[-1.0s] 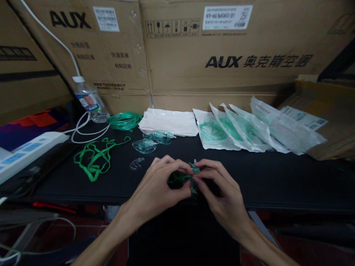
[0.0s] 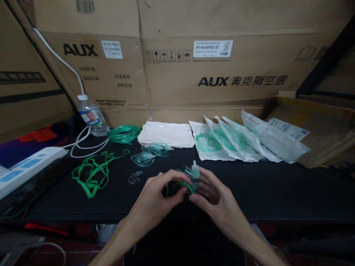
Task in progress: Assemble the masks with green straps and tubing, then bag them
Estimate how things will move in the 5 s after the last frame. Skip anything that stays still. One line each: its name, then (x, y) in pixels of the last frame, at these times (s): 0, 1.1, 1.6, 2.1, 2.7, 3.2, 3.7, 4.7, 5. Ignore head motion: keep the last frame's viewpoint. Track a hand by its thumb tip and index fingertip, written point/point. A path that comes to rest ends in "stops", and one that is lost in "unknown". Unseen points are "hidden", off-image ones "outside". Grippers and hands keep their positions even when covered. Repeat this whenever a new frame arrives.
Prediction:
clear oxygen mask with green strap: (191, 180) (200, 169) (201, 170) (203, 170) (235, 177) (241, 189) (221, 191) stops
coil of green tubing: (124, 132) (124, 132) (127, 133) (116, 116) (194, 140) (189, 181) (187, 181) (188, 191) (183, 189)
left hand: (183, 189)/(190, 183) (128, 124)/(124, 128) (133, 126)/(126, 127) (123, 102)/(117, 109) (180, 145)/(177, 142) (186, 210)/(187, 193) (184, 165)/(183, 164) (173, 194)/(179, 196) (179, 213)/(185, 209)
right hand: (191, 191)/(192, 169) (202, 176)/(202, 168) (203, 177)/(202, 167) (204, 176)/(203, 166) (238, 171)/(229, 169) (240, 175)/(229, 172) (204, 194)/(195, 183) (203, 188)/(206, 195) (204, 186)/(205, 193)

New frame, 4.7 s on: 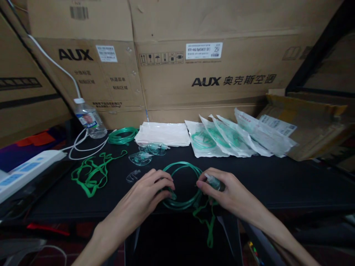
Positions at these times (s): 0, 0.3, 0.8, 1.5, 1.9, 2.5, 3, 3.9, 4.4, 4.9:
clear oxygen mask with green strap: (215, 184) (215, 184) hidden hidden hidden (206, 194) (210, 195) (209, 200) (208, 201) (204, 197)
coil of green tubing: (182, 185) (178, 184) (178, 181) (171, 178) (174, 176) (174, 176) (174, 177) (173, 180) stops
left hand: (169, 190)/(175, 191) (175, 207)/(181, 203) (175, 206)/(181, 201) (170, 201)/(177, 196) (175, 199)/(181, 193) (180, 198)/(184, 193) (181, 194)/(185, 189) (185, 200)/(188, 195) (185, 200)/(187, 197) (186, 197)/(188, 192)
right hand: (197, 182)/(200, 189) (197, 181)/(199, 187) (206, 202)/(195, 202) (202, 194)/(190, 191) (193, 210)/(189, 210) (193, 197)/(192, 193) (207, 200)/(199, 191) (198, 204)/(196, 208) (197, 204)/(196, 209) (192, 195)/(194, 204)

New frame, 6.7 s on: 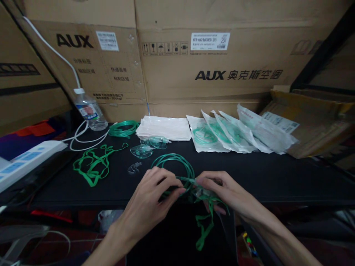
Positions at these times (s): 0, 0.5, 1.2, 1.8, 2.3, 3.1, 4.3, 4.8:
clear oxygen mask with green strap: (204, 192) (208, 190) (211, 207) (203, 142) (193, 170) (195, 168) (207, 149) (217, 155)
coil of green tubing: (172, 173) (176, 172) (183, 172) (176, 173) (175, 178) (182, 178) (188, 165) (191, 163)
left hand: (182, 189)/(184, 187) (190, 207)/(192, 203) (177, 197)/(186, 182) (178, 198)/(183, 191) (179, 203)/(187, 195) (171, 169)/(170, 158) (183, 150)/(184, 153) (183, 162)/(180, 157)
right hand: (194, 179)/(196, 193) (201, 175)/(203, 189) (199, 196)/(203, 198) (199, 167)/(184, 168) (195, 179)/(190, 176) (193, 174)/(193, 152) (199, 150)/(197, 148) (203, 152)/(203, 152)

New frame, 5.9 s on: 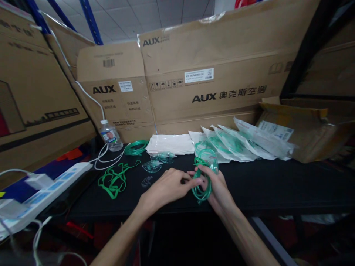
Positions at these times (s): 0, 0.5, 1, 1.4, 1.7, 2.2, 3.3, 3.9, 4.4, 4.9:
clear oxygen mask with green strap: (210, 163) (212, 162) (218, 141) (241, 190) (237, 194) (246, 203) (219, 200) (215, 201) (218, 200) (219, 187)
coil of green tubing: (202, 177) (206, 179) (215, 159) (242, 213) (238, 213) (246, 221) (234, 239) (223, 229) (224, 225) (222, 212)
white and clear packaging pouch: (170, 144) (170, 144) (166, 130) (189, 171) (188, 172) (188, 174) (182, 166) (178, 177) (195, 169) (200, 168)
left hand: (195, 175)/(192, 183) (149, 145)/(146, 147) (134, 123)/(135, 123) (165, 146)/(165, 144) (204, 192)/(201, 177) (206, 209)/(207, 202) (203, 191)/(207, 187) (208, 190)/(211, 183) (214, 198)/(220, 194) (216, 198)/(223, 195)
right hand: (198, 165)/(202, 164) (199, 166)/(202, 165) (206, 151)/(208, 147) (224, 196)/(223, 183) (221, 198)/(221, 188) (228, 207)/(223, 189) (208, 213)/(205, 197) (218, 201)/(203, 188) (212, 198)/(203, 191) (216, 198)/(209, 188)

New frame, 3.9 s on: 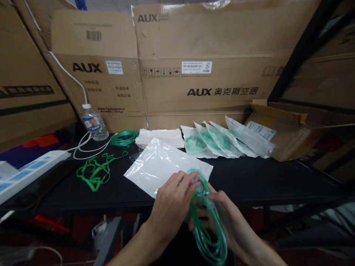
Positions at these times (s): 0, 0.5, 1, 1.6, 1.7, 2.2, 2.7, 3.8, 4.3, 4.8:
clear oxygen mask with green strap: (202, 194) (204, 193) (206, 181) (203, 173) (206, 174) (195, 167) hidden (163, 142) (160, 137) hidden
coil of green tubing: (207, 220) (209, 216) (208, 205) (204, 193) (206, 187) (191, 169) hidden (160, 143) (157, 139) hidden
white and clear packaging pouch: (166, 170) (185, 163) (190, 162) (191, 161) (197, 163) (193, 167) (200, 175) (166, 153) (163, 149) (196, 149)
filled pouch with green mask kit: (196, 143) (196, 143) (196, 143) (196, 143) (196, 143) (196, 143) (196, 143) (196, 143) (195, 136) (202, 136)
left hand: (196, 184)/(199, 177) (201, 191)/(207, 187) (203, 191)/(209, 189) (202, 187)/(209, 187) (204, 190)/(210, 191) (204, 182)/(208, 180) (212, 212)/(207, 197) (160, 142)/(159, 140) (159, 138)/(158, 137) (195, 137)/(194, 140)
right hand: (205, 194)/(191, 181) (199, 191)/(190, 184) (203, 191)/(197, 181) (208, 188)/(199, 185) (208, 188)/(202, 186) (206, 186)/(196, 183) unknown

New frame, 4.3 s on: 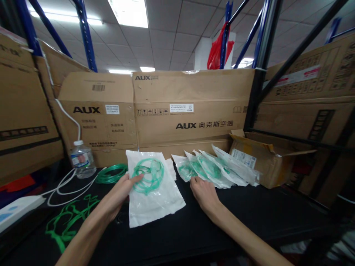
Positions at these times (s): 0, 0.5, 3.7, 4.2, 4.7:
white and clear packaging pouch: (154, 187) (188, 182) (186, 180) stops
filled pouch with green mask kit: (185, 169) (191, 170) (196, 172) stops
left hand: (150, 175)/(149, 173) (186, 169)/(186, 171) unknown
right hand: (197, 183)/(192, 184) (203, 183)/(202, 186) (146, 187)/(146, 176) (147, 192)/(146, 185) (149, 192)/(146, 184)

